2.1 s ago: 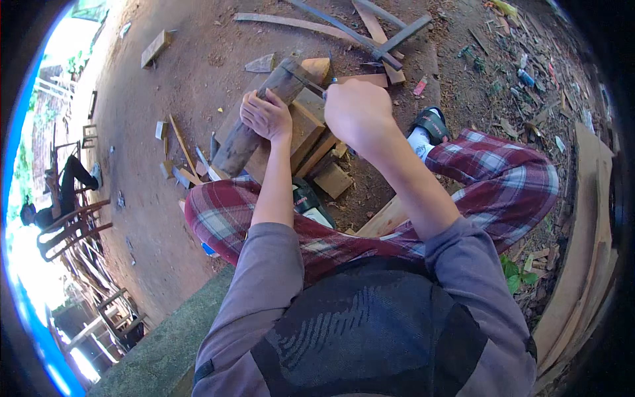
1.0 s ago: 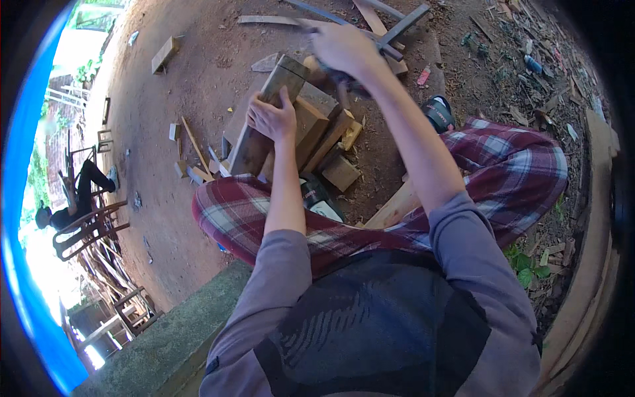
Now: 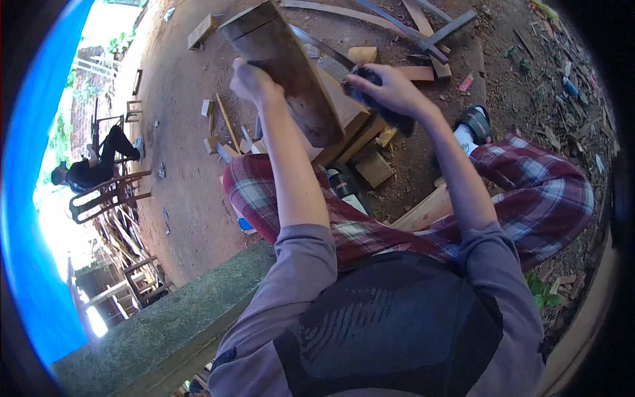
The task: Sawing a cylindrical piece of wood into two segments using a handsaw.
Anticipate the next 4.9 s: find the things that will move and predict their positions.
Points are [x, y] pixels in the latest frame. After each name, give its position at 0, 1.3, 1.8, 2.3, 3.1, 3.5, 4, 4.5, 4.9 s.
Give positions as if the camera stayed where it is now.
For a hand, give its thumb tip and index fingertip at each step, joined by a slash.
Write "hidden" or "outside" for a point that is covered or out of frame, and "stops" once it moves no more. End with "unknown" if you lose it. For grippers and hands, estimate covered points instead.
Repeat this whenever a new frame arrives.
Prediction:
dark rounded piece of wood: [286, 71] [344, 60] [339, 66] [297, 84] [304, 86] [304, 85] [315, 88] stops
handsaw with cloth-wrapped handle: [349, 67] [383, 38] [373, 58] [385, 52] [371, 74] [353, 50] [366, 62] [387, 79] [373, 66]
left hand: [237, 60]/[255, 56] [309, 24]/[316, 34] [337, 38]/[318, 38] [330, 63]/[311, 49] [333, 76]/[319, 64] [333, 76]/[318, 65] [347, 79]/[332, 73] stops
right hand: [349, 82]/[355, 80] [362, 63]/[373, 67] [362, 67]/[369, 73] [387, 64]/[398, 68] [378, 84]/[388, 86] [356, 58]/[366, 59] [370, 67]/[380, 69] [394, 86]/[403, 89] [376, 72]/[384, 73]

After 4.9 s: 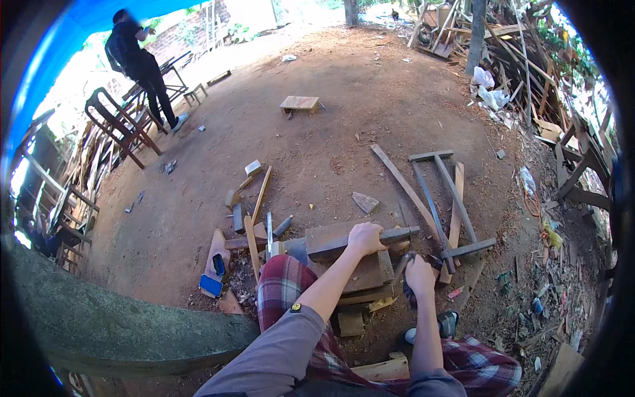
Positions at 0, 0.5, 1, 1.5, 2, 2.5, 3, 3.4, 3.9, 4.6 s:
handsaw with cloth-wrapped handle: [411, 254] [419, 269] [417, 267] [409, 250] [410, 244] [413, 264] [416, 273] [410, 239] [415, 268] [424, 276]
right hand: [411, 260]/[413, 262] [419, 278]/[422, 280] [418, 273]/[419, 275] [409, 259]/[411, 261] [410, 249]/[411, 251] [412, 275]/[415, 277] [416, 283]/[417, 283] [410, 242]/[413, 243] [416, 278]/[417, 280] [425, 285]/[425, 287]

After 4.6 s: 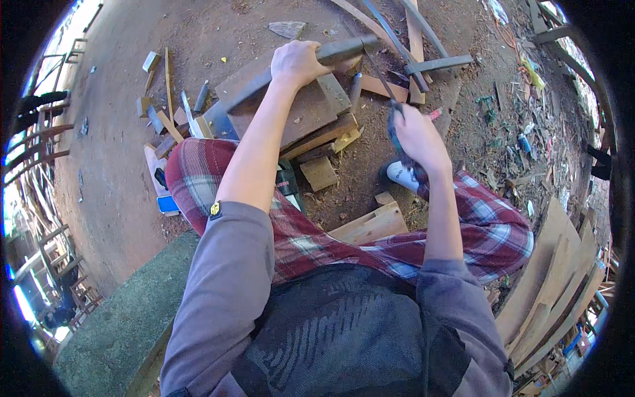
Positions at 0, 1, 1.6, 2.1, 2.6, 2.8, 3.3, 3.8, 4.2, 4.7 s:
dark rounded piece of wood: [296, 67] [297, 66] [298, 69] [300, 65] [298, 66] [298, 66] [297, 67] [295, 64] [270, 73] [266, 86]
handsaw with cloth-wrapped handle: [392, 99] [367, 59] [373, 61] [382, 82] [392, 112] [377, 73] [383, 107] [382, 92] [365, 94] [359, 110]
right hand: [397, 112]/[398, 114] [369, 66]/[372, 71] [376, 73]/[378, 74] [384, 92]/[387, 94] [396, 128]/[398, 127] [379, 83]/[379, 82] [386, 122]/[386, 120] [383, 102]/[381, 100] [371, 106]/[375, 105] [364, 122]/[369, 123]

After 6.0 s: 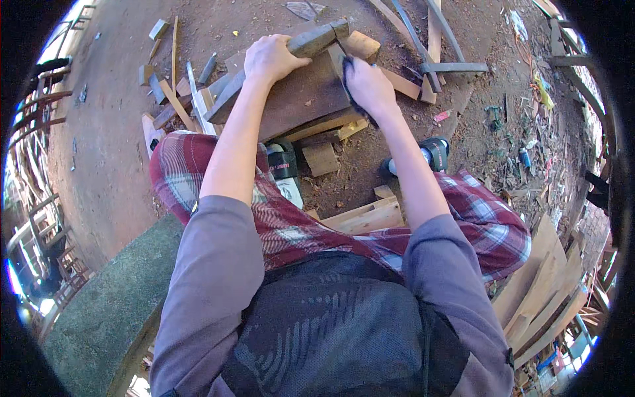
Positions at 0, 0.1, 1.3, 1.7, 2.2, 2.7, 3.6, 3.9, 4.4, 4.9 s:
dark rounded piece of wood: [272, 64] [270, 63] [267, 63] [269, 62] [261, 63] [267, 67] [264, 61] [259, 61] [261, 59] [266, 62]
handsaw with cloth-wrapped handle: [346, 58] [363, 91] [362, 84] [374, 69] [344, 71] [331, 46] [329, 45] [350, 90] [327, 44] [333, 56]
right hand: [349, 67]/[352, 71] [364, 97]/[366, 97] [362, 89]/[366, 91] [379, 76]/[384, 80] [350, 84]/[349, 86] [336, 58]/[337, 60] [331, 53]/[333, 58] [352, 100]/[357, 105] [328, 52]/[332, 56] [333, 62]/[337, 67]

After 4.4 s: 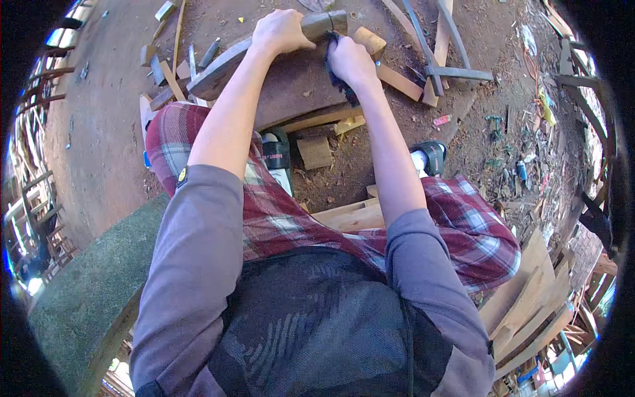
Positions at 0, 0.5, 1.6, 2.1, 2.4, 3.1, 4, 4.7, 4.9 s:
dark rounded piece of wood: [264, 46] [269, 49] [269, 53] [263, 54] [267, 57] [269, 62] [266, 51] [270, 54] [264, 53]
handsaw with cloth-wrapped handle: [333, 36] [338, 48] [341, 48] [360, 82] [342, 51] [345, 57] [352, 69] [343, 47] [359, 83]
left hand: [310, 46]/[298, 28] [307, 51]/[302, 39] [317, 53]/[302, 39] [318, 54]/[301, 37] [318, 54]/[303, 39] [318, 55]/[306, 41] [314, 50]/[299, 32] [319, 52]/[306, 29] [312, 49]/[300, 29]
right hand: [334, 44]/[337, 48] [337, 54]/[341, 59] [341, 58]/[342, 64] [366, 99]/[371, 103] [345, 68]/[346, 72] [344, 66]/[348, 72] [350, 76]/[353, 83] [340, 53]/[344, 59] [360, 93]/[360, 94]

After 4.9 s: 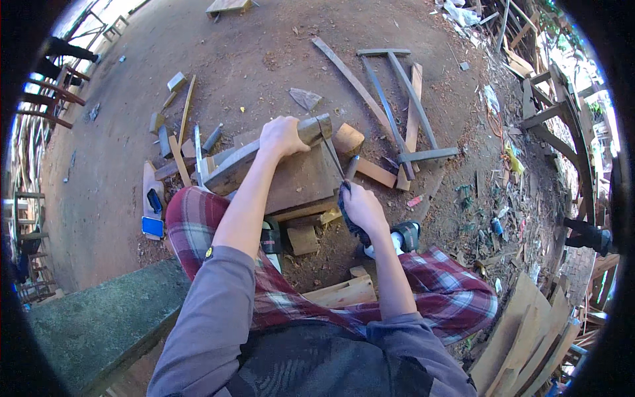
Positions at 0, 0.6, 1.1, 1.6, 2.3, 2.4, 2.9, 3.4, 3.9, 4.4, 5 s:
handsaw with cloth-wrapped handle: [343, 179] [341, 174] [326, 151] [346, 183] [342, 181] [342, 178] [332, 148] [346, 186] [344, 181] [332, 155] [345, 183]
right hand: [344, 188]/[344, 189] [339, 182]/[342, 183] [325, 157]/[330, 162] [347, 193]/[349, 195] [340, 185]/[343, 187] [341, 190]/[346, 194] [331, 156]/[336, 161] [347, 198]/[353, 201] [345, 194]/[353, 202] [334, 167]/[339, 171] [348, 195]/[354, 196]

